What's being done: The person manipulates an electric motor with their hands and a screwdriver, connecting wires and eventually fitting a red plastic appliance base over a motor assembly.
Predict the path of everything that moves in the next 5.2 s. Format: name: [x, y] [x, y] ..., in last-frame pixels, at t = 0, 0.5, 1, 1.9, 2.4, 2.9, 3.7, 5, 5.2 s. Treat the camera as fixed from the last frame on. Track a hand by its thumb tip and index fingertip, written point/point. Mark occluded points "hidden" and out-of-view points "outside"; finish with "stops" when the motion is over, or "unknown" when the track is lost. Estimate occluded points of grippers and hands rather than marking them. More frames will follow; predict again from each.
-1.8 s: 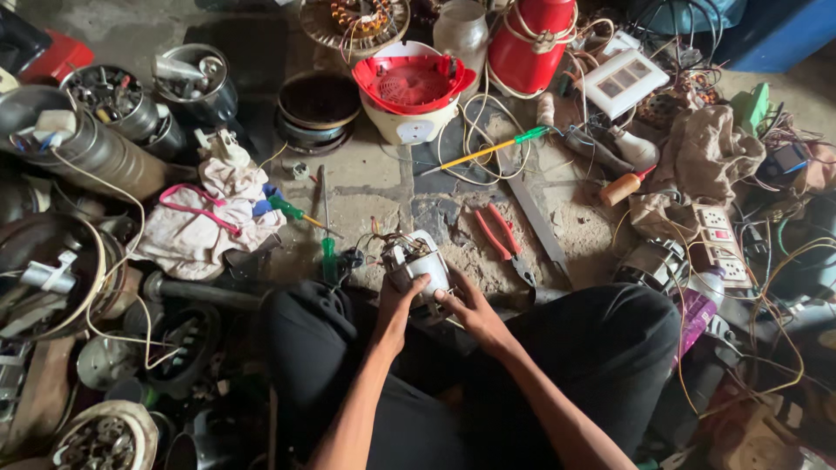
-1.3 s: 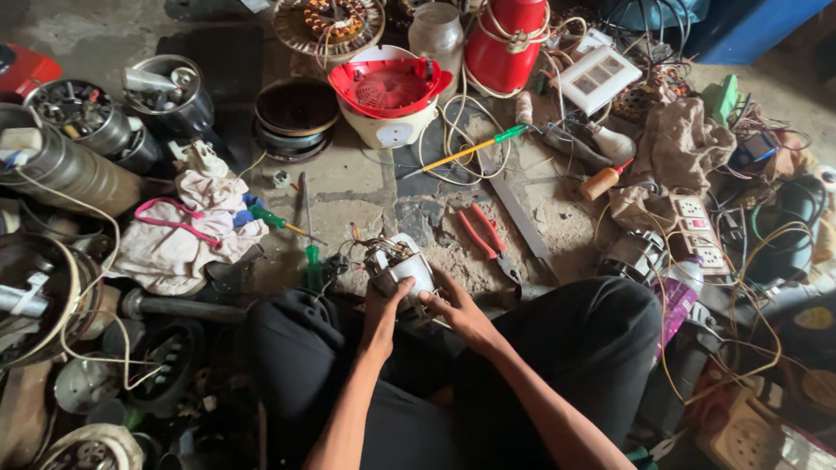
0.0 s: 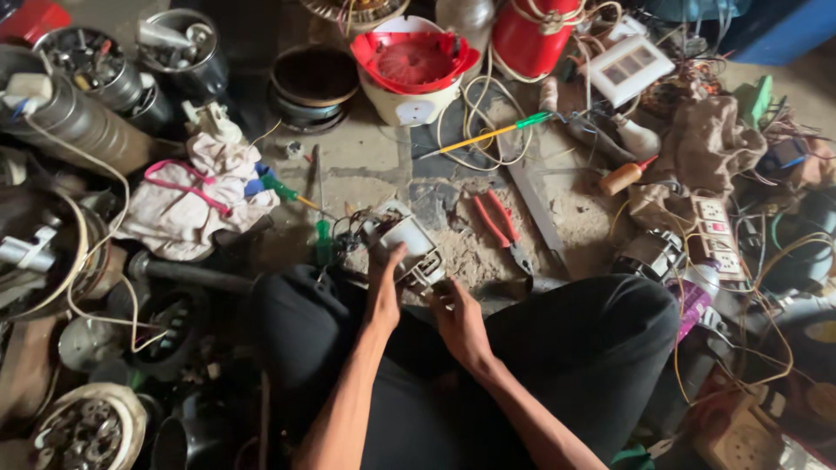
left hand: [401, 250]/[384, 230] [401, 250]/[392, 236] [403, 250]/[396, 238] [402, 246]/[396, 235] [405, 245]/[395, 234] [419, 248]/[390, 228] [428, 254]/[401, 232] [417, 249]/[401, 235] [399, 247]/[391, 234]
right hand: [434, 299]/[436, 288] [441, 278]/[435, 295] [442, 278]/[433, 293] [448, 279]/[435, 283] [450, 274]/[440, 295] [446, 279]/[442, 287] [453, 279]/[435, 304] [446, 285]/[444, 285] [437, 282]/[441, 280]

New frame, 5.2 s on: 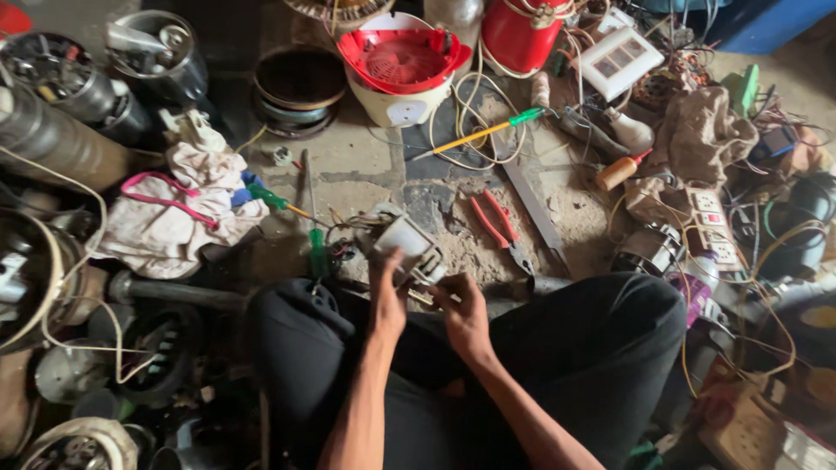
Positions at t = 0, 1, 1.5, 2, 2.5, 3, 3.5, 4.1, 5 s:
small silver electric motor: [406, 249] [391, 242] [385, 240] [384, 245] [413, 195] [436, 201] [431, 201] [409, 193] [416, 190]
long yellow-shaft screwdriver with green handle: [478, 134] [478, 134] [478, 134] [478, 134] [478, 134] [478, 134] [478, 134] [478, 134] [522, 169]
left hand: [397, 257]/[388, 242] [400, 270]/[382, 249] [362, 252]/[379, 240] [361, 252]/[373, 238] [421, 228]/[392, 176] [408, 229]/[429, 169] [402, 226]/[433, 174] [425, 204]/[365, 171] [442, 201]/[389, 159]
right hand: [438, 290]/[441, 288] [430, 288]/[433, 285] [469, 268]/[451, 314] [457, 290]/[452, 300] [457, 295]/[459, 308] [461, 288]/[464, 306] [463, 289]/[464, 302] [529, 129]/[520, 111] [539, 228]/[533, 207]

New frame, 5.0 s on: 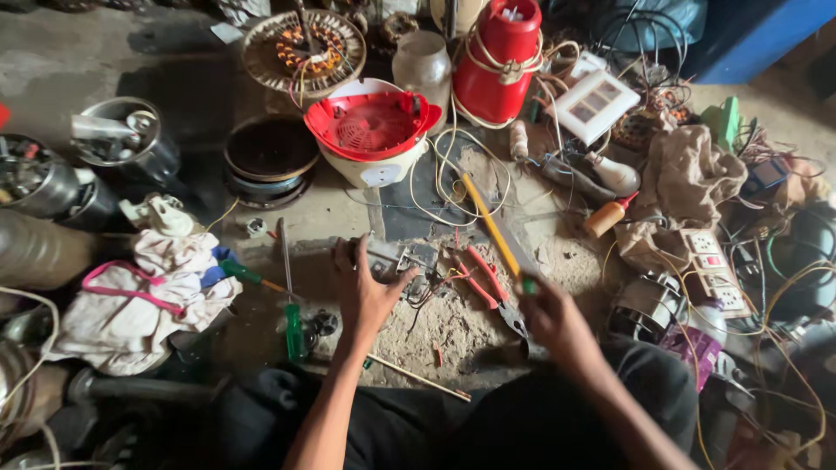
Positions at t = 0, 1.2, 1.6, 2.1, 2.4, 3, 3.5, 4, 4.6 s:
small silver electric motor: [392, 262] [383, 274] [378, 280] [375, 279] [385, 277] stops
long yellow-shaft screwdriver with green handle: [499, 239] [443, 366] [434, 364] [458, 261] [476, 245] stops
short yellow-shaft screwdriver with green handle: [259, 279] [259, 279] [259, 279] [259, 279] [292, 291] [381, 322] [442, 339] [423, 337] [424, 343]
left hand: [418, 274]/[361, 233] [382, 244]/[362, 226] [374, 241]/[366, 243] [370, 245]/[353, 239] [295, 266]/[287, 253] [385, 304]/[381, 303] [414, 318]/[366, 250] [419, 315]/[360, 246] [421, 313]/[362, 246]
right hand: [521, 302]/[514, 278] [475, 440]/[472, 409] [472, 443]/[470, 412] [476, 308]/[488, 279] [496, 309]/[505, 287] [427, 383]/[437, 332] [434, 367]/[435, 364] [428, 354]/[424, 335] [436, 345]/[426, 350]

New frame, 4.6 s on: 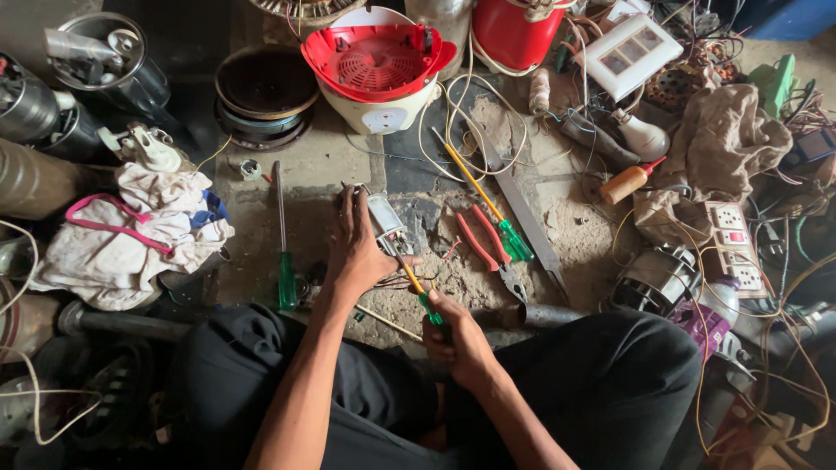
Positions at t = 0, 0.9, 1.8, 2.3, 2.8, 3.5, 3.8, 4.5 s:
short yellow-shaft screwdriver with green handle: [421, 292] [420, 291] [419, 283] [420, 278] [433, 288] [446, 303] [446, 305] [424, 252]
left hand: [419, 262]/[359, 189] [416, 261]/[358, 189] [407, 263]/[359, 192] [404, 267]/[360, 188] [408, 267]/[358, 198] [401, 256]/[355, 195] [397, 256]/[348, 194] [356, 229]/[334, 207]
right hand: [433, 295]/[422, 300] [435, 295]/[433, 306] [416, 306]/[420, 276] [421, 284]/[425, 284] [421, 275]/[425, 274] [410, 266]/[416, 264] [411, 263]/[416, 250] [398, 234]/[404, 243]

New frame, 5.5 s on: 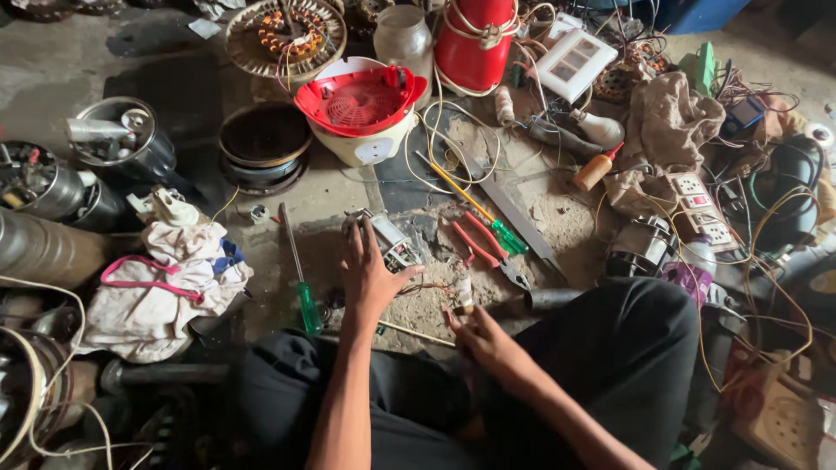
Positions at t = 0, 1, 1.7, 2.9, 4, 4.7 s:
short yellow-shaft screwdriver with green handle: [466, 308] [437, 289] [438, 288] [433, 285] [443, 293] hidden
left hand: [423, 268]/[362, 217] [424, 265]/[363, 219] [423, 266]/[361, 218] [398, 268]/[362, 220] [391, 244]/[396, 246] [390, 244]/[397, 245]
right hand: [463, 325]/[462, 320] [445, 296]/[436, 288] [452, 285]/[431, 292] [423, 287]/[436, 276] [415, 273]/[420, 266] [442, 273]/[443, 259]

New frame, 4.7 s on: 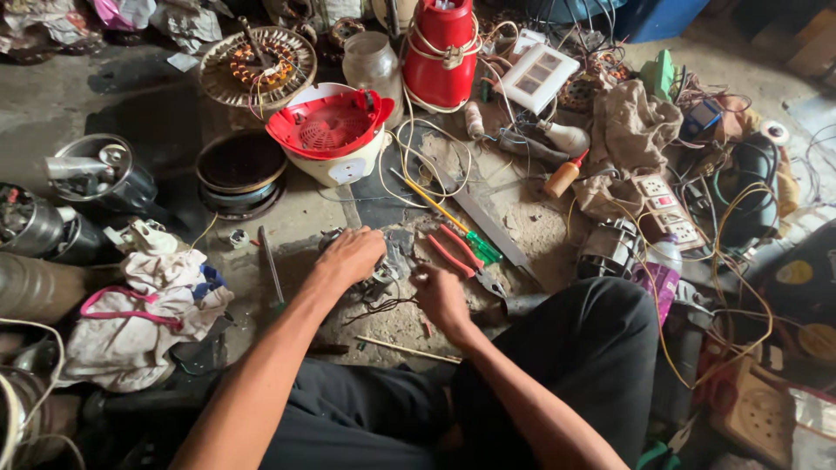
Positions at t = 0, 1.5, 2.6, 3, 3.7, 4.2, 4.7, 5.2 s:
small silver electric motor: [372, 265] [365, 280] [367, 281] [365, 279] [357, 266] [357, 266] [357, 266] [349, 276]
short yellow-shaft screwdriver with green handle: hidden [421, 297] [418, 292] [418, 290] [423, 280] [424, 274] [420, 270] [399, 290]
left hand: [362, 258]/[369, 259] [358, 265]/[365, 263] [357, 267]/[363, 264] [354, 264]/[358, 264] [354, 231]/[355, 227] [355, 217]/[354, 210] [357, 223]/[312, 211] [341, 260]/[308, 249]
right hand: [414, 284]/[416, 270] [411, 286]/[407, 284] [406, 284]/[403, 286] [409, 281]/[407, 278] [417, 272]/[417, 269] [420, 269]/[423, 268] [416, 281]/[422, 262] [399, 297]/[397, 285]

